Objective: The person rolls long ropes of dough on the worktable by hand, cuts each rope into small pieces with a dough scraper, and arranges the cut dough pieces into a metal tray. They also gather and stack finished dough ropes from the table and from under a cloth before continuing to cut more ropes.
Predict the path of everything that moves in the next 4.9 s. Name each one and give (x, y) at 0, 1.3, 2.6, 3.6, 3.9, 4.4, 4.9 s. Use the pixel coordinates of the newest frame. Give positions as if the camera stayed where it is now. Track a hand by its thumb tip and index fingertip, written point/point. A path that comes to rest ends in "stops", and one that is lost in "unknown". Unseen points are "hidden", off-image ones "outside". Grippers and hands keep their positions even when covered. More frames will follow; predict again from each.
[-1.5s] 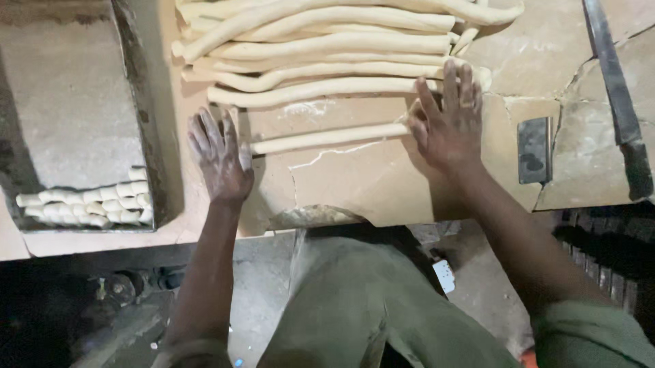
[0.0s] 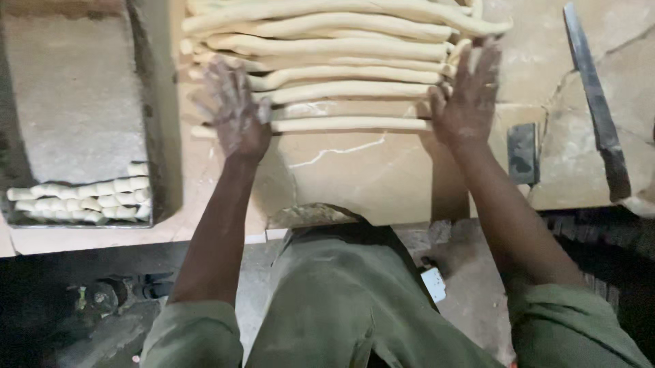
long dough rope: (343, 124) (328, 171) (345, 168) (343, 166) (338, 166) (337, 165) (344, 167)
metal dough scraper: (523, 153) (242, 180) (329, 162) (398, 169) (408, 167) (437, 167) (495, 172)
left hand: (271, 105)/(240, 66) (232, 183)/(232, 165) (303, 174)/(306, 152) (358, 176)/(359, 151) (379, 177)/(381, 149) (407, 176)/(411, 150) (435, 180)/(438, 152)
right hand: (428, 93)/(466, 49) (266, 202)/(266, 167) (335, 185)/(344, 147) (390, 184)/(404, 156) (411, 186)/(426, 155) (440, 183)/(457, 153) (480, 190)/(504, 160)

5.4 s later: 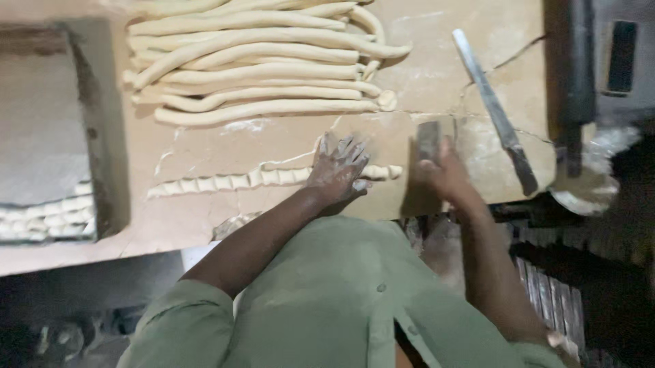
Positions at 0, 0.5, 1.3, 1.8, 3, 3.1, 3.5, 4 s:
long dough rope: (276, 178) (286, 173) (288, 174) (258, 174) (69, 199) stops
short row of dough pieces: hidden hidden (376, 171) (376, 171) (376, 171) (376, 171) (364, 173) (149, 163)
left hand: (363, 183)/(360, 158) (257, 192)/(264, 161) (257, 194)/(258, 172) (224, 191)/(225, 165) (168, 201)/(164, 171) (226, 197)/(229, 165) (338, 188)/(349, 167) (164, 180)/(164, 150)
right hand: (419, 160)/(437, 142) (317, 178)/(318, 156) (286, 189)/(281, 172) (252, 188)/(251, 167) (183, 215)/(181, 191) (233, 212)/(233, 192) (397, 185)/(394, 166) (186, 168)/(172, 154)

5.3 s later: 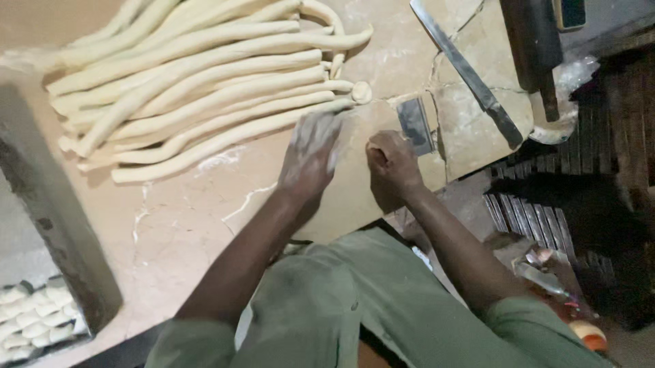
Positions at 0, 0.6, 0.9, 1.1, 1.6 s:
round dough lump: (361, 93) (256, 173) (60, 325) (73, 323) hidden
left hand: (332, 152)/(334, 123) (257, 177)/(250, 155) (81, 307)/(58, 300) (83, 306)/(72, 300) (208, 142)/(190, 96)
right hand: (370, 155)/(369, 143) (379, 82)/(379, 78) (362, 112)/(367, 98) (319, 162)/(314, 146) (254, 186)/(243, 151)

